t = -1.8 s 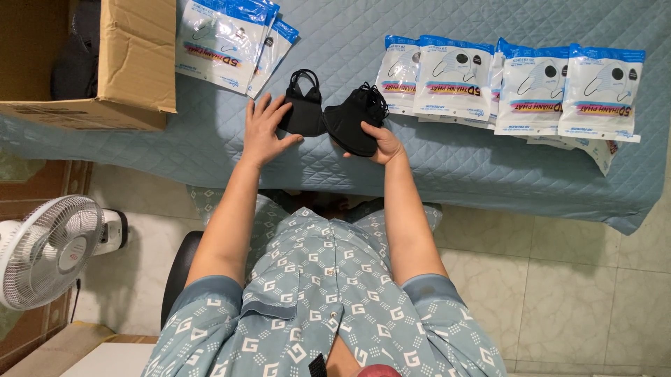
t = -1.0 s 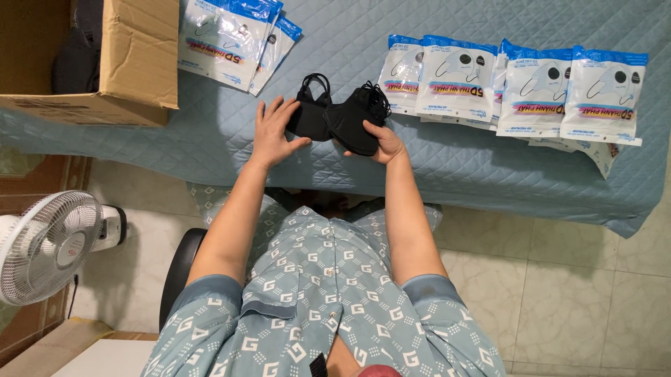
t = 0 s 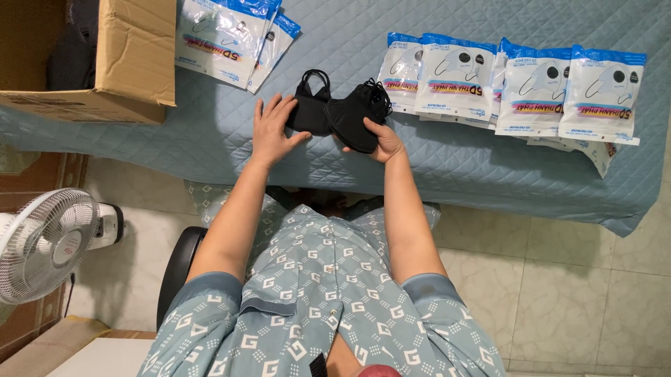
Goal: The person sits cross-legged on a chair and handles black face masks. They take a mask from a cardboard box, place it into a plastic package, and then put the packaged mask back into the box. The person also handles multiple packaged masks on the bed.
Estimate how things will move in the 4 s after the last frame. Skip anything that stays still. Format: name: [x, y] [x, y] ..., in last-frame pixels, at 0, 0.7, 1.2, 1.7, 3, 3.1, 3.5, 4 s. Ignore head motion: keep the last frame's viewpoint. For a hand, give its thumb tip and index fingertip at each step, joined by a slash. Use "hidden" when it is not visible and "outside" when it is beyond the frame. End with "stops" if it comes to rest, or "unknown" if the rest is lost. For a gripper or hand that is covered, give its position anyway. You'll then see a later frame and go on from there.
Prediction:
black face mask: hidden hidden hidden hidden [346, 111] [347, 111] [334, 107] [297, 81]
left hand: [314, 133]/[297, 100] [312, 131]/[289, 93] [311, 131]/[287, 92] [316, 122]/[298, 94] [339, 124]/[337, 121] [336, 123]/[336, 120] [309, 105]/[309, 99] [277, 93]/[272, 82]

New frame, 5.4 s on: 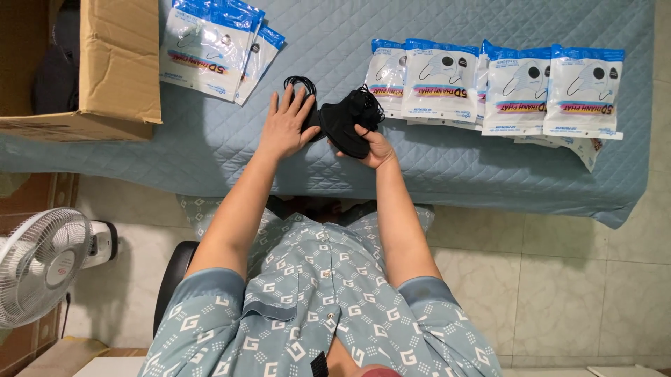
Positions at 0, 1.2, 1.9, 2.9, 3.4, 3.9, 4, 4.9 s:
black face mask: hidden hidden hidden hidden hidden [339, 121] [339, 120] [281, 100]
left hand: [323, 127]/[315, 95] [323, 127]/[315, 95] [310, 113]/[312, 94] [331, 132]/[320, 111] [328, 132]/[321, 120] [328, 122]/[333, 111] [324, 119]/[331, 110] [254, 102]/[259, 95]

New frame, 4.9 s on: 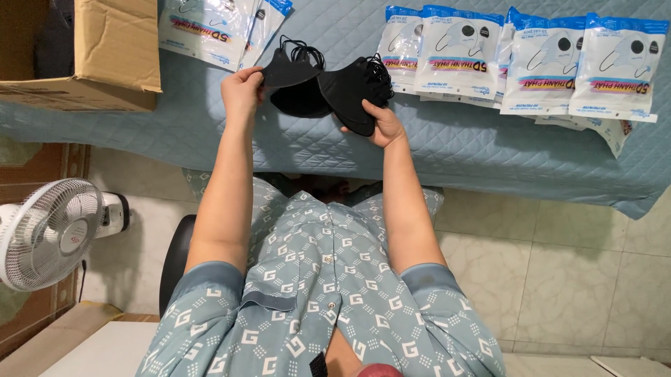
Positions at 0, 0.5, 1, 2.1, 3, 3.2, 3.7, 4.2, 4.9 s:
black face mask: [287, 72] [300, 88] [302, 95] stops
left hand: [259, 74]/[264, 67] [274, 84]/[278, 77] [278, 93]/[276, 81] [313, 116]/[293, 79] [315, 119]/[292, 81] [316, 119]/[293, 82] [316, 117]/[294, 81] [317, 117]/[295, 81] [303, 103]/[285, 72]
right hand: [362, 102]/[346, 96] [371, 97]/[356, 88] [367, 97]/[358, 87] [359, 101]/[347, 92] [356, 104]/[342, 95] [356, 104]/[342, 96] [360, 98]/[349, 88] [362, 99]/[348, 90] [358, 105]/[345, 95]

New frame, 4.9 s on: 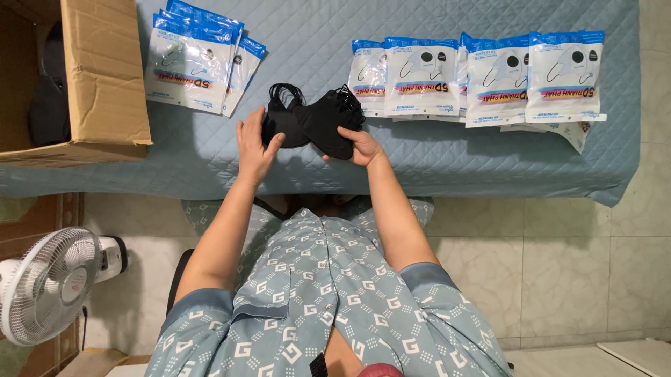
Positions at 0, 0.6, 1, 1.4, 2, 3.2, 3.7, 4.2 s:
black face mask: hidden hidden [317, 132] [268, 100] [276, 128] [270, 123] [273, 130] [273, 130]
left hand: [285, 134]/[266, 107] [299, 124]/[294, 114] [297, 128]/[297, 114] [250, 100]/[252, 90] [261, 127]/[261, 117] [314, 144]/[298, 106] [295, 138]/[289, 104] [310, 132]/[303, 115]

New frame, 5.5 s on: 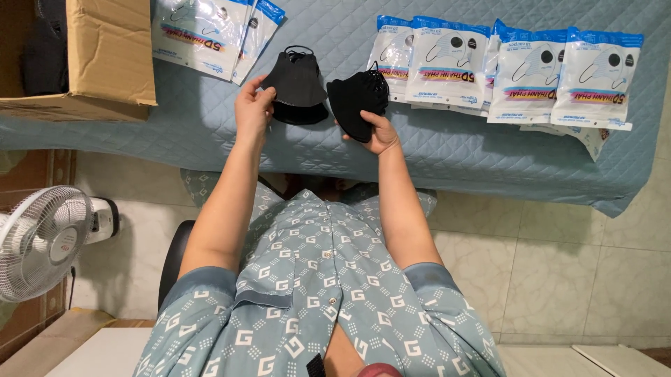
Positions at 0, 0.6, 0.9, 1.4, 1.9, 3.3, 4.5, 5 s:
black face mask: [295, 81] [296, 101] [297, 102] [298, 102] [299, 107] stops
left hand: [273, 91]/[268, 79] [293, 112]/[272, 81] [308, 126]/[282, 74] stops
right hand: [357, 113]/[350, 99] [356, 113]/[346, 99] [354, 113]/[343, 101] stops

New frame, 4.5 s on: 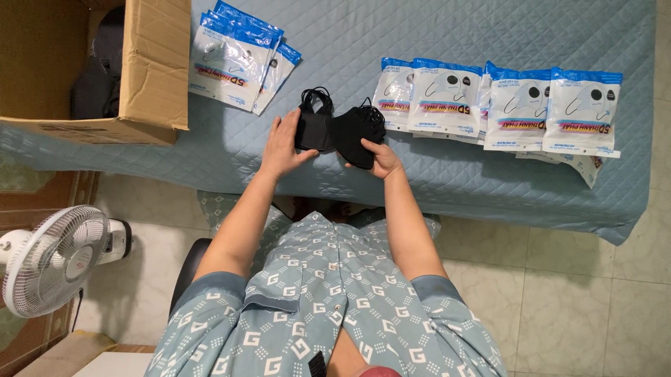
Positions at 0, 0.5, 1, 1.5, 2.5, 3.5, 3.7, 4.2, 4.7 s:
black face mask: hidden hidden hidden hidden [304, 106] [311, 126] stops
left hand: [319, 151]/[300, 107] [320, 149]/[299, 105] [316, 138]/[303, 104] [337, 136]/[331, 116] [283, 113]/[282, 104] [315, 148]/[296, 107] [315, 148]/[293, 105] [316, 147]/[294, 104] [325, 140]/[308, 105]

